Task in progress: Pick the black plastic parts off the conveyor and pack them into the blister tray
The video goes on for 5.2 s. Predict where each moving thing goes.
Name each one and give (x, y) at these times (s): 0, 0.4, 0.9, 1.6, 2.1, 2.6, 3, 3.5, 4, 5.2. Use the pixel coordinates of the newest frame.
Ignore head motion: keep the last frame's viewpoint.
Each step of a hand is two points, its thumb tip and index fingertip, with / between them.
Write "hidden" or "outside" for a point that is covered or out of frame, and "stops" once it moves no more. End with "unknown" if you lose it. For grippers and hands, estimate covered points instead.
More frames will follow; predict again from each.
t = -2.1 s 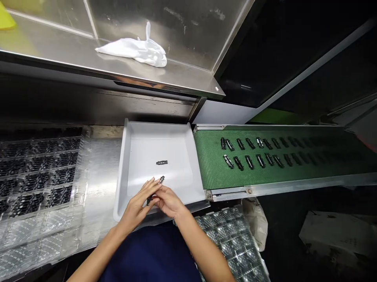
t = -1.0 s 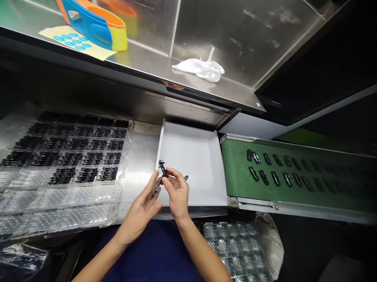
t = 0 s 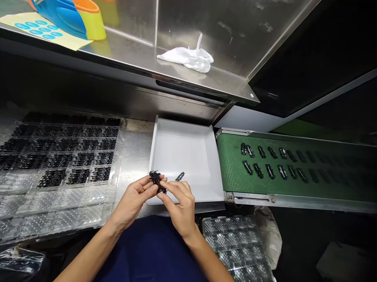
first stack of black plastic parts: (157, 181) (155, 183) (154, 177) (162, 184) (166, 187) (168, 187) (180, 183) (175, 191) (172, 189) (177, 180)
black plastic part: (180, 176) (178, 176) (177, 176) (171, 184) hidden hidden hidden hidden hidden hidden
black plastic part: (247, 168) (247, 168) (247, 168) (247, 168) (247, 168) (247, 168) (244, 163) (189, 186) (178, 186) hidden
left hand: (160, 185)/(164, 176) (159, 182)/(162, 177) (155, 175)/(160, 171) (166, 183)/(172, 176) (167, 187)/(173, 178) (173, 186)/(178, 183) (183, 180)/(189, 178) (182, 194)/(184, 194) (178, 185)/(178, 184) (182, 179)/(185, 176)
right hand: (161, 194)/(159, 183) (168, 181)/(166, 176) (178, 171)/(177, 172) (165, 202)/(177, 164) (165, 205)/(181, 166) (164, 210)/(177, 165) (248, 166)/(246, 163) (186, 193)/(182, 187) (170, 203)/(174, 173) (173, 201)/(190, 158)

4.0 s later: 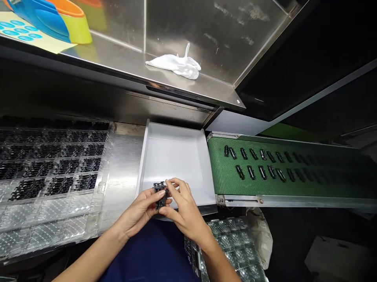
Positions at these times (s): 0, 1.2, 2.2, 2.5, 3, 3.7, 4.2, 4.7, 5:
first stack of black plastic parts: (160, 196) (165, 187) (167, 183) (170, 180) (163, 176) (163, 191) (163, 189) (169, 185) (169, 187)
pair of black plastic parts: (230, 152) (230, 152) (230, 152) (224, 146) (185, 166) (170, 188) hidden hidden hidden
black plastic part: (240, 172) (240, 172) (240, 172) (240, 172) (240, 172) (240, 172) (240, 172) (233, 168) (191, 194)
left hand: (167, 192)/(168, 191) (171, 185)/(175, 182) (174, 185)/(178, 182) (177, 180)/(180, 178) (171, 174)/(175, 171) (167, 191)/(176, 186) (175, 193)/(178, 186) (181, 187)/(182, 182) (181, 193)/(184, 187)
right hand: (158, 211)/(163, 180) (162, 209)/(178, 163) (161, 205)/(172, 163) (216, 150)/(218, 147) (189, 168)/(190, 160) (165, 218)/(174, 170) (165, 213)/(171, 170) (234, 169)/(231, 166) (200, 192)/(186, 191)

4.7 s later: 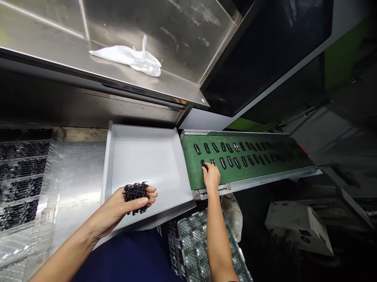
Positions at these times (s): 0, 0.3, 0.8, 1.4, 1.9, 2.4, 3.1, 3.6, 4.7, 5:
first stack of black plastic parts: (136, 197) (137, 200) (135, 203) (137, 202) (133, 194) (123, 204) (98, 232) (80, 232) (59, 243) outside
black plastic part: (204, 164) (157, 205) (144, 198) hidden hidden hidden hidden hidden hidden hidden
black plastic part: (197, 149) (197, 149) (197, 149) (197, 149) (188, 149) (132, 201) hidden hidden hidden hidden
left hand: (149, 197)/(152, 191) (150, 204)/(154, 195) (148, 203)/(152, 194) (148, 205)/(153, 194) (147, 195)/(149, 187) (138, 205)/(142, 200) (108, 235)/(125, 214) (95, 245)/(107, 224) (75, 247)/(83, 244) (37, 252)/(59, 220)
right hand: (206, 165)/(203, 163) (172, 197)/(157, 199) (143, 222)/(150, 177) (144, 223)/(149, 174) (190, 152)/(189, 150) (138, 223)/(136, 201) (116, 252)/(120, 205) (94, 254)/(96, 211) (41, 259)/(45, 245) (29, 242)/(51, 220)

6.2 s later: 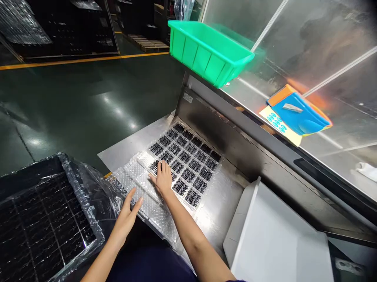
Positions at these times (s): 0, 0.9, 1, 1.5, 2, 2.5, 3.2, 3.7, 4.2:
right hand: (150, 173)/(159, 162) outside outside outside outside outside outside outside outside

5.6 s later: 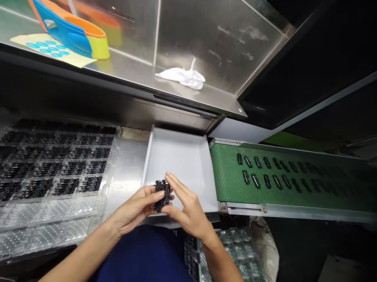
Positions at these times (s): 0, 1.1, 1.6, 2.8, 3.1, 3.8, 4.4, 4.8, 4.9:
second stack of black plastic parts: (163, 196) (198, 194) (183, 184) (183, 198) (192, 195) (155, 200) (171, 200) (185, 190) (185, 194)
black plastic part: (246, 177) (246, 177) (246, 177) (246, 177) (245, 175) (166, 198) hidden hidden hidden
black plastic part: (256, 181) (256, 181) (256, 181) (256, 181) (256, 181) (256, 181) (256, 181) (226, 182) (207, 205)
left hand: (166, 193)/(168, 193) (206, 194)/(205, 193) (193, 184)/(192, 181) (193, 197)/(193, 193) (202, 196)/(202, 192) (165, 199)/(169, 192) (184, 200)/(184, 194) (198, 194)/(197, 188) (195, 199)/(196, 193)
right hand: (162, 208)/(164, 176) (195, 216)/(207, 172) (234, 155)/(231, 153) (194, 195)/(200, 175) (245, 175)/(242, 175) (156, 225)/(164, 178) (210, 177)/(213, 167) (230, 181)/(224, 181) (210, 199)/(203, 199)

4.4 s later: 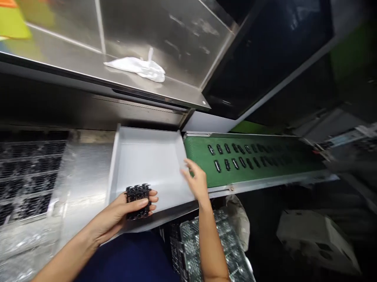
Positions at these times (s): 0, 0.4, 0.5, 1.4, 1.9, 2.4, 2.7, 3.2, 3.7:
second stack of black plastic parts: (138, 201) (154, 189) (153, 192) (60, 229) outside outside outside hidden hidden
black plastic part: (217, 166) (195, 173) (174, 199) (81, 221) (39, 233) outside outside hidden hidden
left hand: (151, 198)/(154, 193) (167, 189)/(167, 184) (164, 195)/(166, 189) (69, 224)/(93, 208) (21, 230)/(44, 213) outside outside unknown
right hand: (181, 171)/(184, 160) (200, 171)/(196, 172) (180, 191)/(173, 193) (80, 240)/(67, 199) outside/(6, 212) outside outside unknown

